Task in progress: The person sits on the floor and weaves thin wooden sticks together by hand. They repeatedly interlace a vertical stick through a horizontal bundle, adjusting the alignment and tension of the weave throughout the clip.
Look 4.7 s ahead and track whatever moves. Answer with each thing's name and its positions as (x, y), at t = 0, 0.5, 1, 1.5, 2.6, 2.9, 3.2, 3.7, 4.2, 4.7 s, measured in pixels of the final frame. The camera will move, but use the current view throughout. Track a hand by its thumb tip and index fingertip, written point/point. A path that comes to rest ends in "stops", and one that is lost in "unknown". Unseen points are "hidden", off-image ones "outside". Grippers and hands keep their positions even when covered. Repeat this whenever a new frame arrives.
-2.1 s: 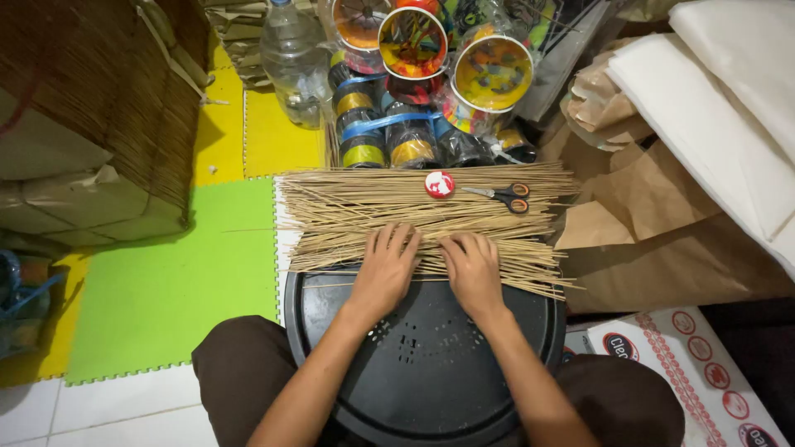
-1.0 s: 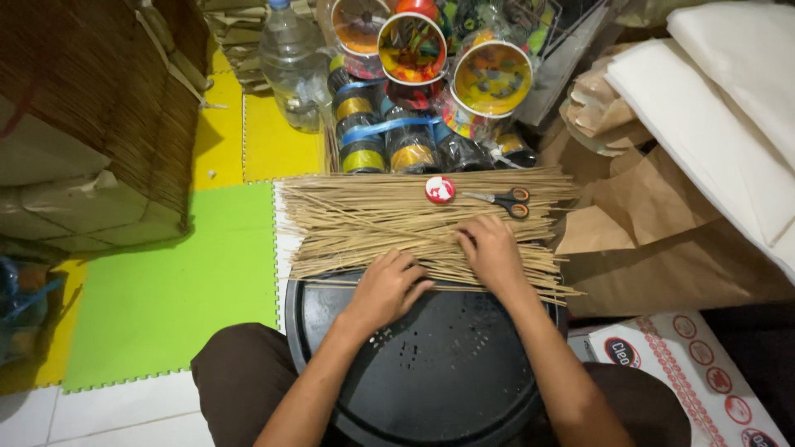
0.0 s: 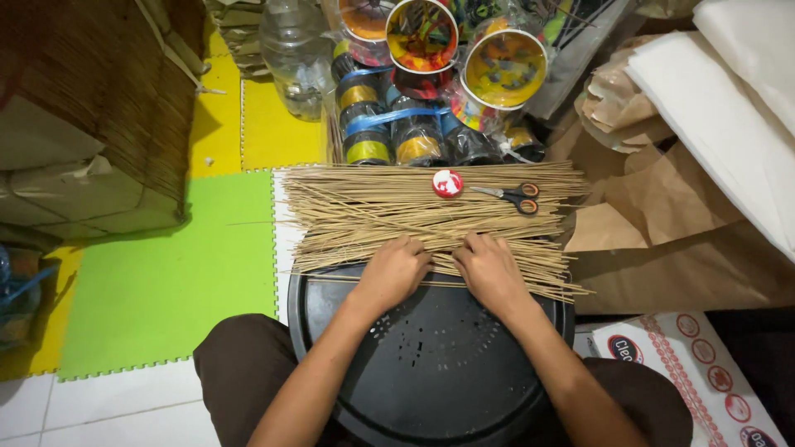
left hand: (429, 267)/(423, 267) (434, 265)/(432, 263) (429, 266)/(426, 261) (427, 266)/(421, 261) (437, 273)/(430, 268) (449, 285)/(441, 282) (446, 281)/(438, 278) (442, 276)/(436, 273) (434, 270)/(429, 266) (446, 278)/(442, 277)
right hand: (455, 266)/(459, 262) (452, 268)/(455, 266) (457, 273)/(457, 270) (473, 282)/(478, 281) (490, 291)/(489, 285) (482, 294)/(485, 291) (495, 299)/(502, 294) (519, 305)/(530, 300) (533, 303)/(544, 303) (526, 311)/(529, 290)

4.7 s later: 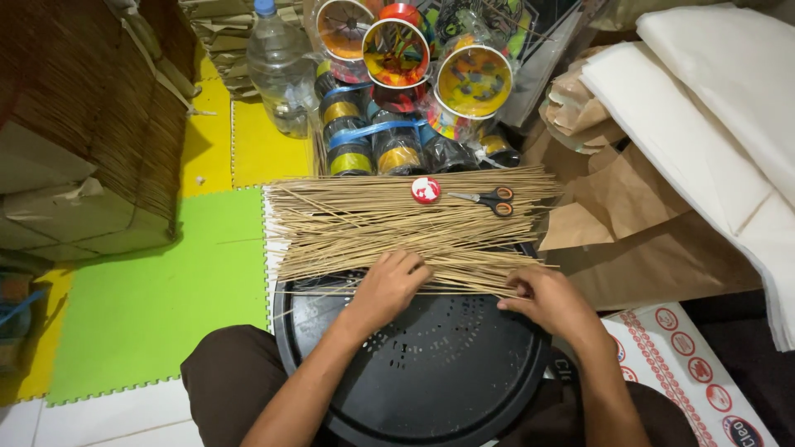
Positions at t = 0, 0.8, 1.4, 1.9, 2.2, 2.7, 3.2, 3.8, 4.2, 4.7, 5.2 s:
single thin wooden stick: hidden hidden hidden hidden hidden hidden hidden hidden (409, 269) (401, 171) (398, 169)
left hand: (428, 279)/(424, 279) (434, 283)/(429, 279) (411, 272)/(406, 270) (393, 266)/(393, 264) (417, 282)/(418, 282) (409, 271)/(414, 270) (372, 251)/(381, 242) (328, 246)/(334, 239) (405, 247)/(408, 236) (414, 254)/(416, 241) (413, 257)/(417, 244)
right hand: (505, 308)/(508, 288) (474, 293)/(467, 289) (506, 281)/(511, 279) (487, 270)/(487, 270) (457, 279)/(454, 277) (472, 269)/(471, 266) (437, 286)/(435, 267) (396, 315)/(389, 310) (418, 312)/(413, 311) (411, 319)/(408, 317) (413, 323)/(416, 320)

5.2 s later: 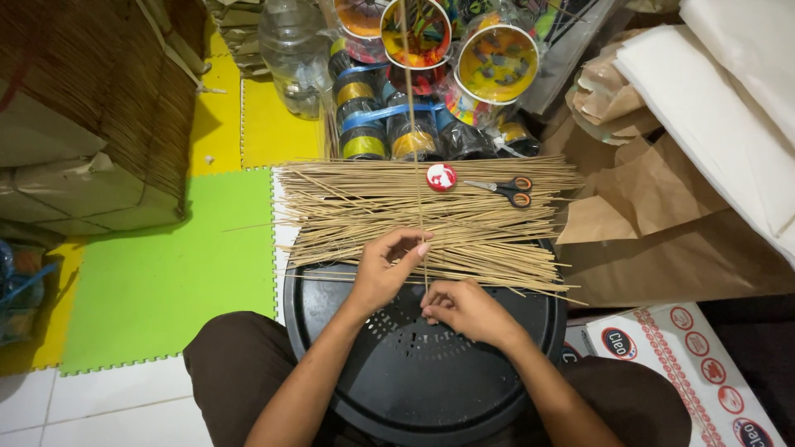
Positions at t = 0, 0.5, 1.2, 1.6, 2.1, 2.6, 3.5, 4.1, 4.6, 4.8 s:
single thin wooden stick: (415, 155) (419, 158) (469, 212) (428, 222) (424, 232) (425, 240) (418, 245) (432, 248) (448, 250) (452, 270)
left hand: (427, 247)/(432, 233) (433, 249)/(435, 241) (436, 304)/(441, 305) (435, 267)/(435, 253) (420, 281)/(426, 273) (420, 286)/(417, 279) (427, 288)/(418, 288) (434, 291)/(427, 289) (424, 268)/(431, 229) (419, 259)/(415, 262)
right hand: (424, 313)/(426, 311) (429, 310)/(430, 310) (451, 272)/(448, 259) (428, 287)/(423, 284) (374, 262)/(373, 262) (351, 241)/(353, 242) (511, 191)/(508, 189) (426, 268)/(426, 250) (436, 270)/(432, 262) (446, 270)/(442, 263)

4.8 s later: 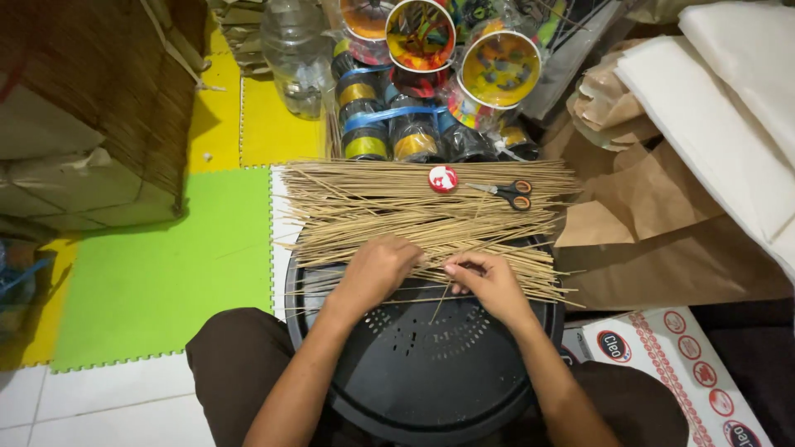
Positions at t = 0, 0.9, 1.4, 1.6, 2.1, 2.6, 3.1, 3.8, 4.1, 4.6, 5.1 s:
single thin wooden stick: (452, 271) (456, 265) (551, 246) (575, 244) (466, 253) (434, 229) (442, 227) (451, 225) (444, 241) (423, 243) (423, 243)
left hand: (420, 259)/(416, 263) (409, 233)/(414, 237) (395, 234)/(400, 241) (395, 233)/(398, 242) (415, 259)/(420, 266) (434, 271)/(438, 278) (399, 235)/(410, 240) (373, 231)/(383, 236) (362, 225)/(374, 230) (423, 288)/(427, 293) (383, 246)/(387, 239)
right hand: (446, 271)/(443, 263) (444, 262)/(450, 234) (589, 204)/(585, 196) (638, 200)/(628, 198) (482, 224)/(470, 224) (442, 248)/(447, 213) (469, 235)/(457, 230) (466, 234)/(458, 229) (455, 246)/(448, 237) (397, 285)/(389, 274) (390, 272)/(377, 267)

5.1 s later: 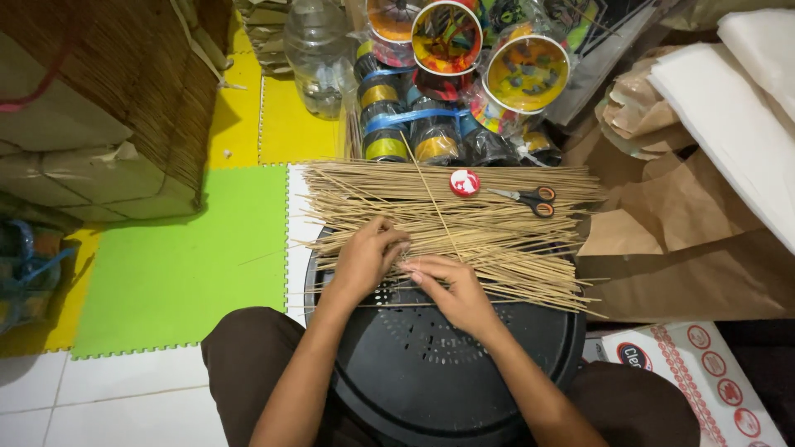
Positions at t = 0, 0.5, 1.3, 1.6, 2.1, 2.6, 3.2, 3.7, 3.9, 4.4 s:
left hand: (405, 248)/(409, 241) (382, 231)/(385, 232) (372, 229)/(367, 231) (372, 225)/(368, 230) (368, 226)/(362, 232) (371, 223)/(368, 229) (384, 241)/(384, 215) (379, 249)/(392, 223) (377, 245)/(394, 219) (410, 252)/(414, 248)
right hand: (413, 275)/(400, 269) (410, 239)/(402, 227) (412, 233)/(411, 232) (412, 235)/(407, 227) (401, 236)/(395, 229) (402, 234)/(399, 230) (390, 217)/(389, 217) (410, 213)/(406, 210) (432, 212)/(427, 211) (506, 232)/(496, 230)

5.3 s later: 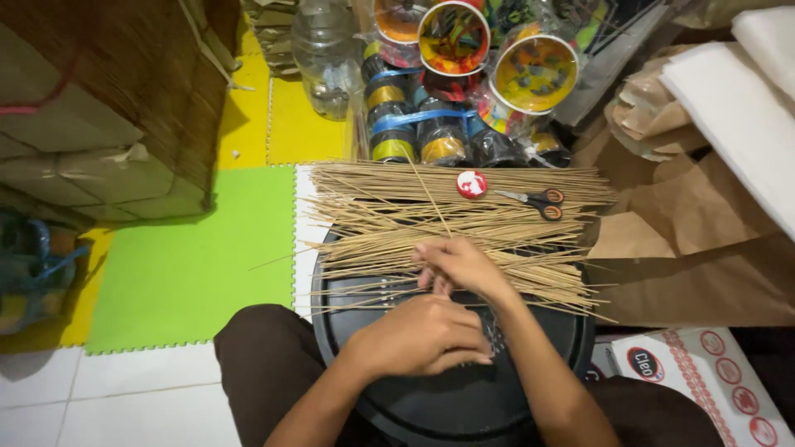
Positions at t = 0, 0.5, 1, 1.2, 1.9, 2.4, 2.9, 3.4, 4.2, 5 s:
left hand: (488, 362)/(487, 356) (399, 234)/(401, 217) (399, 235)/(401, 229) (398, 238)/(401, 231) (396, 241)/(398, 234) (392, 243)/(399, 231) (395, 231)/(396, 233) (399, 240)/(403, 235) stops
right hand: (418, 245)/(413, 262) (424, 224)/(417, 224) (419, 223)/(409, 221) (410, 218)/(400, 222) (398, 223)/(388, 226) (385, 241)/(378, 243) (407, 245)/(394, 249) (396, 246)/(380, 240) (388, 257)/(373, 261) (386, 246)/(372, 248)

